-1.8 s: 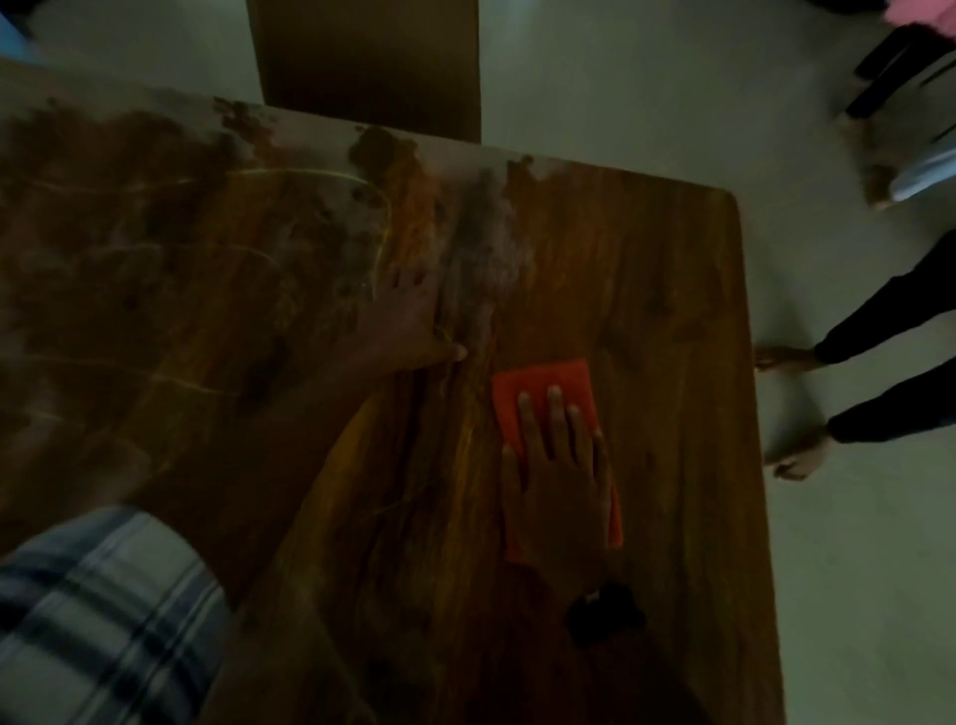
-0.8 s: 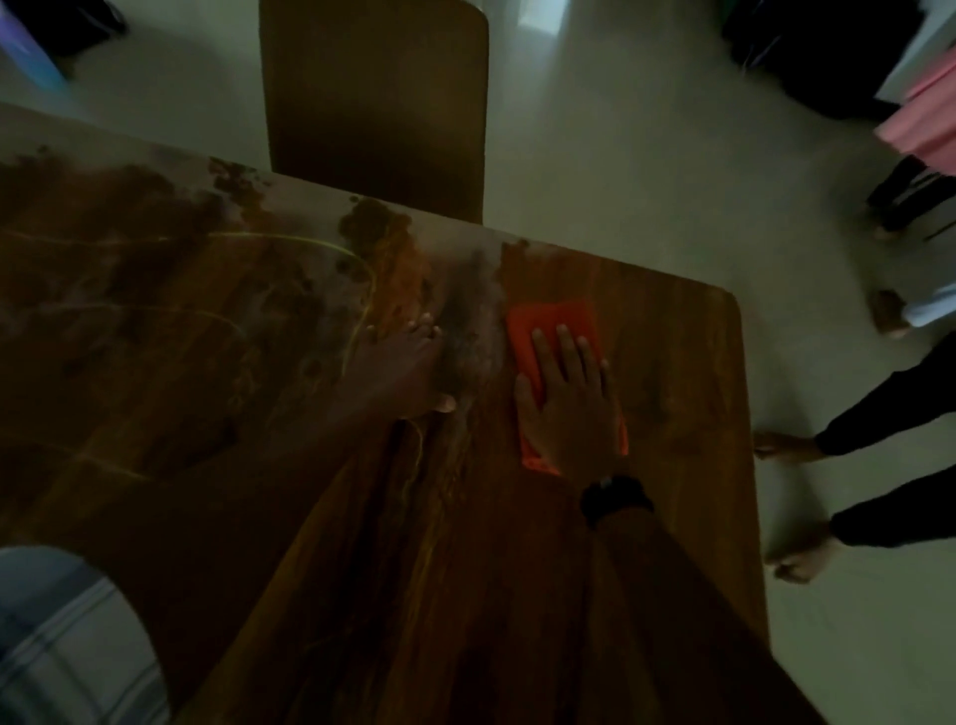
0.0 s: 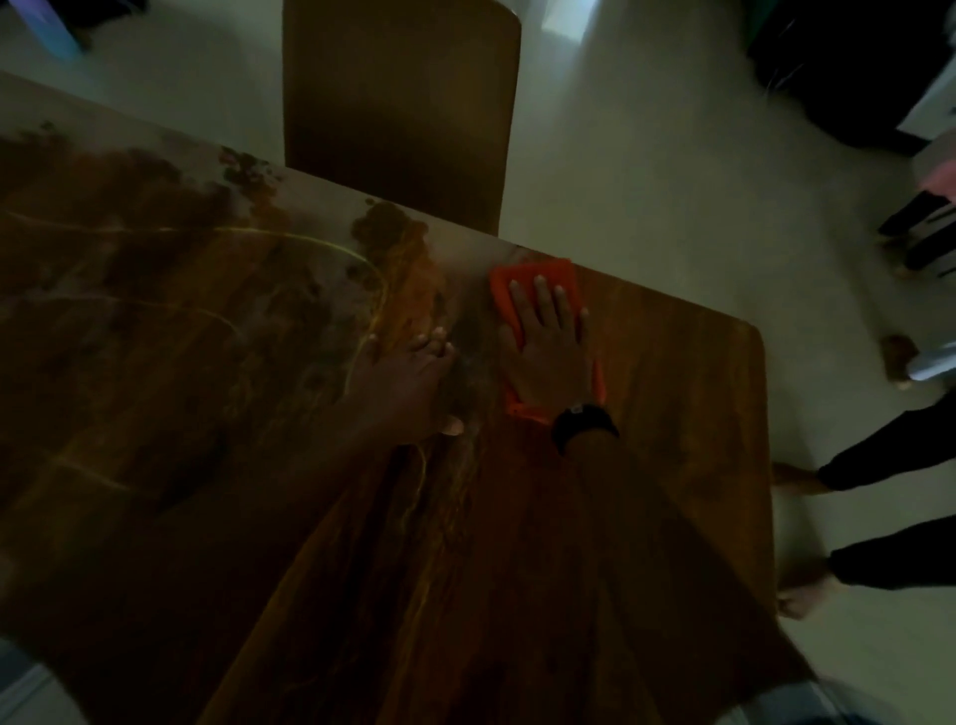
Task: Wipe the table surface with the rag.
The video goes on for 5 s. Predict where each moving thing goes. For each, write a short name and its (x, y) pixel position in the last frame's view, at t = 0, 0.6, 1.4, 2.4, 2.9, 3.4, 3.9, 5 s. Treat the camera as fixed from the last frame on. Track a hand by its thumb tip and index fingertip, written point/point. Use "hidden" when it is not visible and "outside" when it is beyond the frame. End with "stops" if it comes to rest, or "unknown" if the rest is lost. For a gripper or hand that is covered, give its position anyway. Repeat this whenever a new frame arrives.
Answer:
orange-red folded rag: (545, 341) (543, 300) (516, 433) (469, 599) (447, 713) outside outside outside
left hand: (466, 424)/(454, 336) (466, 422)/(455, 336) (346, 567)/(347, 458) (316, 687)/(329, 556) outside/(288, 682) outside/(289, 670) outside/(278, 698) outside/(253, 685)
right hand: (502, 324)/(518, 285) (505, 272)/(532, 248) (474, 405)/(500, 363) (414, 580)/(451, 510) (395, 687)/(422, 602) outside outside/(384, 666) outside

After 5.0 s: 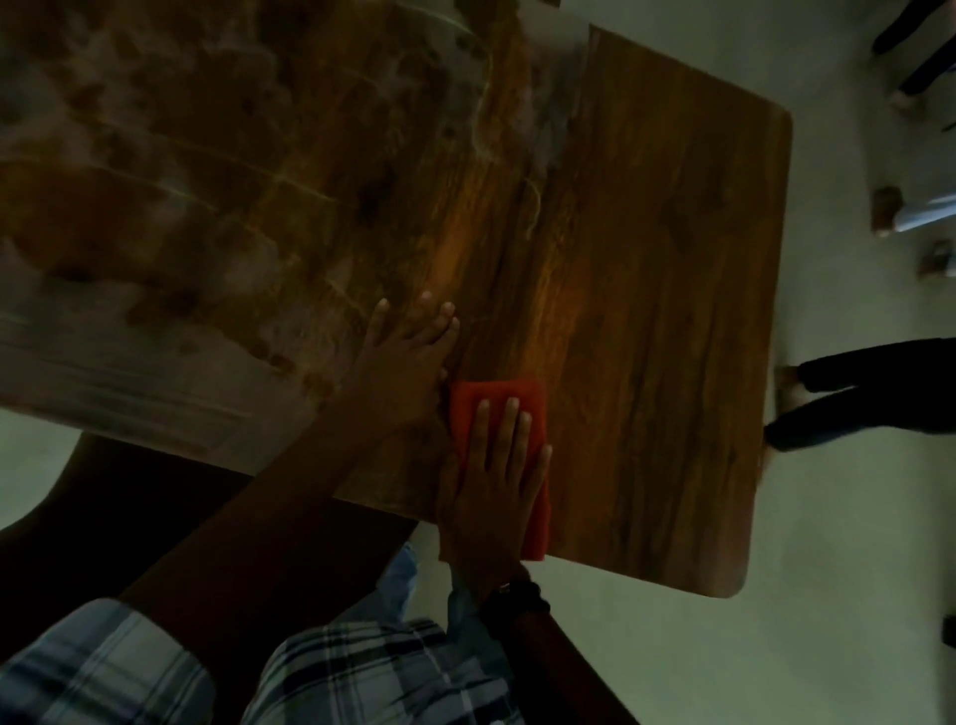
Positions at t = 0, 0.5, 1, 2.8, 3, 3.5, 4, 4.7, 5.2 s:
orange-red folded rag: (499, 468) (508, 341) (470, 417) (552, 177) (561, 87) (580, 181) (565, 66) (625, 150) (514, 343)
left hand: (447, 364)/(458, 311) (404, 382)/(403, 304) (385, 427)/(401, 306) (484, 174)/(477, 76) (480, 185)/(475, 85) (483, 185)/(474, 86) (479, 188)/(477, 84) (480, 186)/(475, 85) (431, 225)/(413, 197)
right hand: (455, 454)/(491, 411) (468, 331)/(479, 290) (428, 403)/(447, 353) (518, 148)/(537, 120) (529, 58)/(552, 26) (558, 154)/(577, 129) (533, 30)/(555, 4) (602, 117)/(630, 89) (470, 340)/(487, 289)

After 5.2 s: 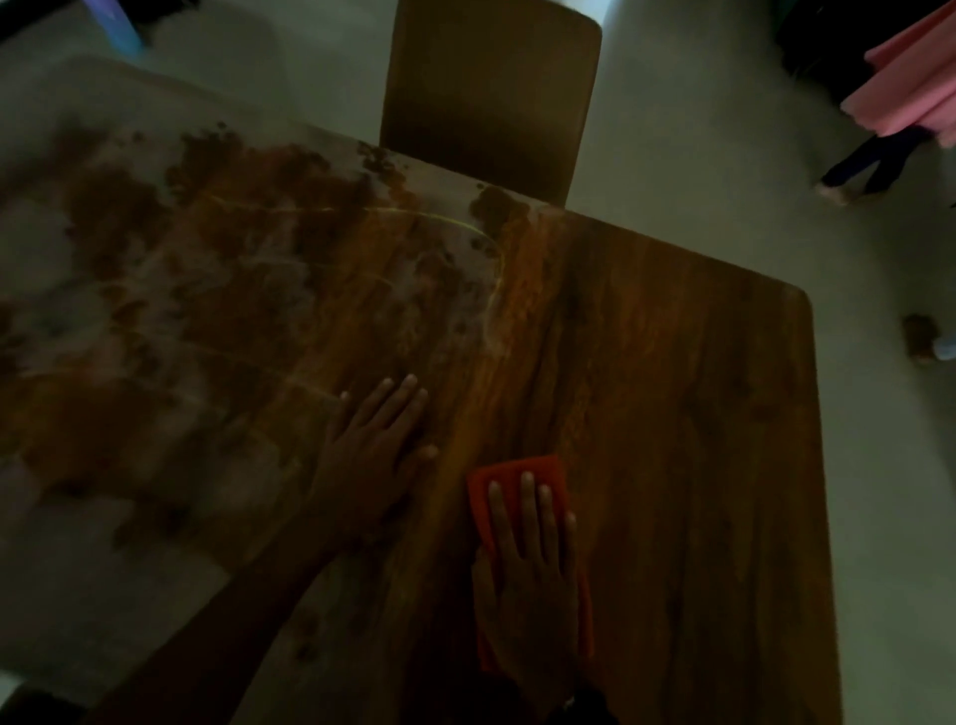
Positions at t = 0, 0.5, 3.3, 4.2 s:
orange-red folded rag: (529, 562) (517, 452) (467, 637) (491, 427)
left hand: (438, 441)/(424, 396) (363, 578)/(359, 462) (298, 547)/(361, 471) (321, 520)/(371, 468)
right hand: (479, 556)/(499, 494) (472, 432)/(494, 388) (426, 638)/(432, 567) (442, 420)/(474, 372)

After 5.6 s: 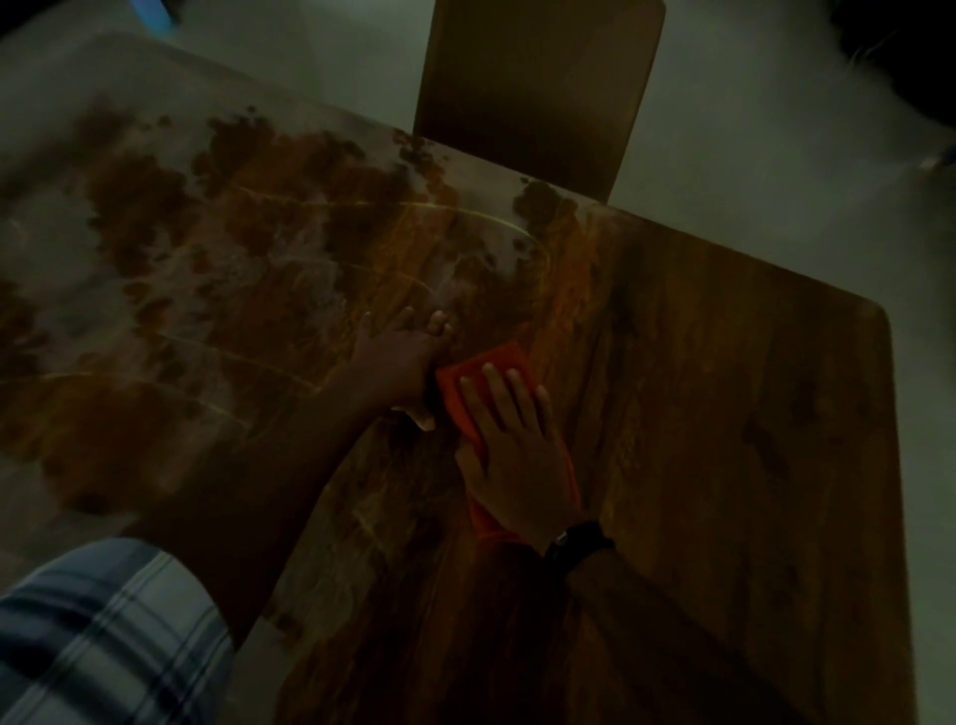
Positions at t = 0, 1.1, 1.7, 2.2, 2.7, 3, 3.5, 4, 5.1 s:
orange-red folded rag: (508, 441) (558, 304) (644, 248) (565, 281) (502, 518) (532, 463) (455, 649) (449, 550) (345, 680)
left hand: (429, 428)/(450, 320) (469, 350)/(477, 269) (471, 346)/(478, 264) (471, 348)/(476, 264) (376, 523)/(380, 461) (334, 611)/(341, 523) (325, 629)/(323, 547) (262, 686)/(270, 587) outside/(209, 626)
right hand: (464, 441)/(471, 381) (531, 287)/(542, 248) (623, 221)/(659, 206) (531, 260)/(547, 225) (453, 519)/(469, 448) (495, 447)/(519, 388) (399, 654)/(414, 568) (397, 547)/(421, 479) (283, 700)/(280, 624)

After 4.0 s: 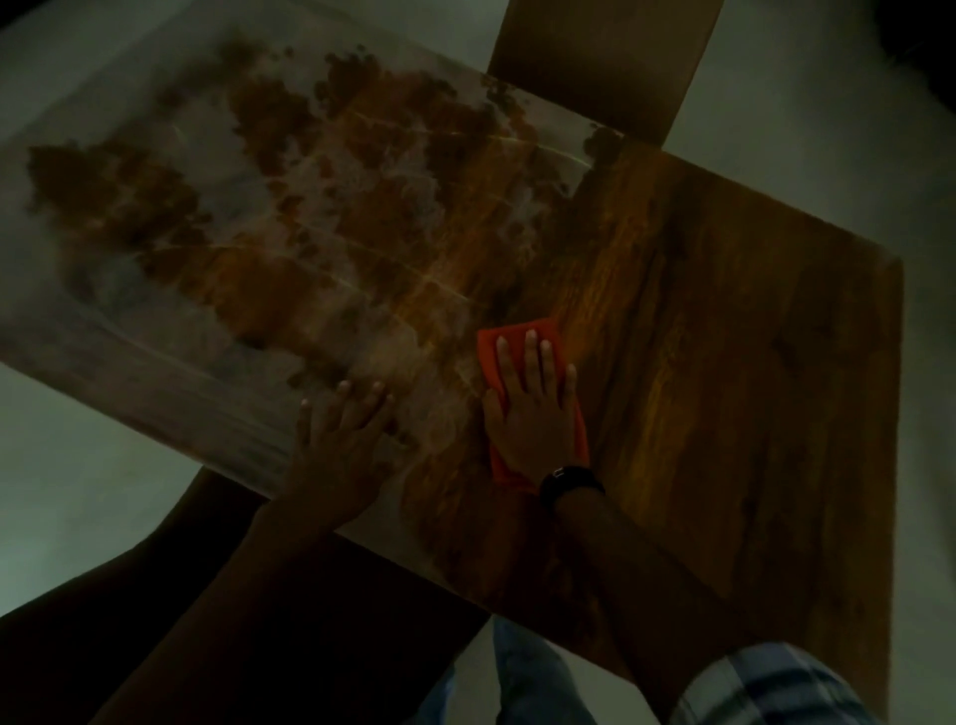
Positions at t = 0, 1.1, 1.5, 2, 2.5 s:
orange-red folded rag: (530, 401) (453, 477) (525, 517) (420, 524) (505, 367)
left hand: (393, 473)/(390, 415) (357, 483)/(354, 427) (360, 464)/(364, 415) (341, 449)/(344, 404) (362, 442)/(363, 401)
right hand: (492, 391)/(508, 349) (407, 486)/(405, 434) (487, 523)/(483, 469) (376, 556)/(362, 506) (465, 361)/(469, 323)

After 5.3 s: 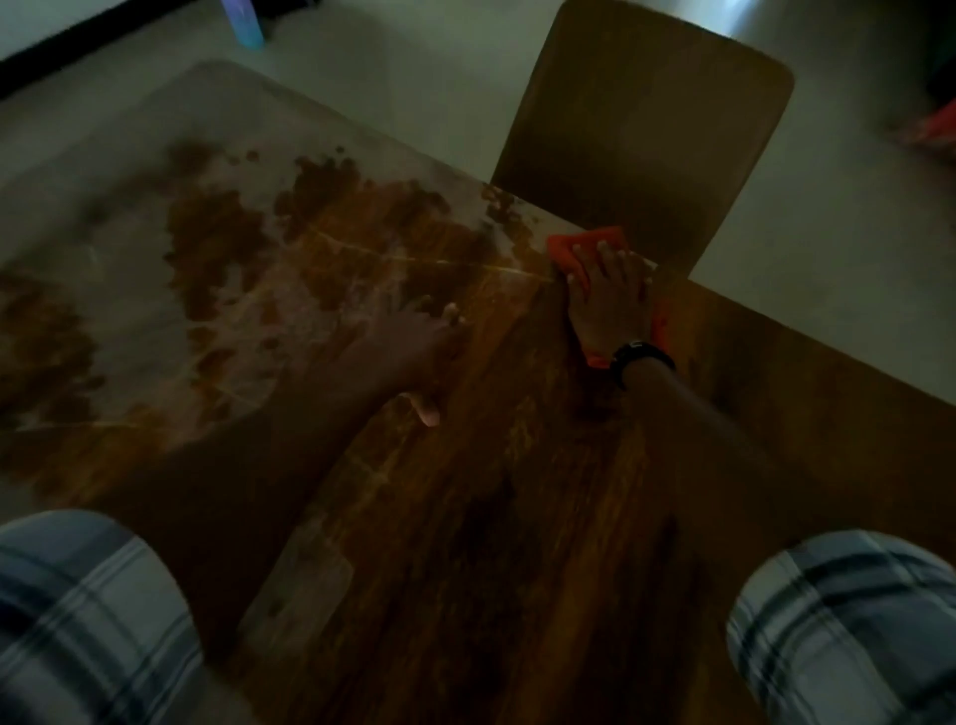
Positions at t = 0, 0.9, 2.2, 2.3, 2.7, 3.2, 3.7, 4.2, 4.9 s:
orange-red folded rag: (606, 296) (606, 278) (505, 425) (491, 408) (315, 578) (344, 499) outside (169, 692) (248, 521)
left hand: (441, 417)/(467, 323) (433, 423)/(468, 317) (199, 560)/(194, 451) (176, 576)/(167, 464) (194, 578)/(180, 468) (160, 555)/(191, 467) (41, 599)/(53, 513) (56, 584)/(32, 509) (29, 573)/(10, 502)
right hand: (574, 277)/(581, 251) (564, 256)/(575, 226) (456, 420)/(460, 364) (440, 395)/(446, 347) (242, 601)/(238, 535) (281, 509)/(290, 447) outside outside/(89, 644) (178, 544)/(183, 484)

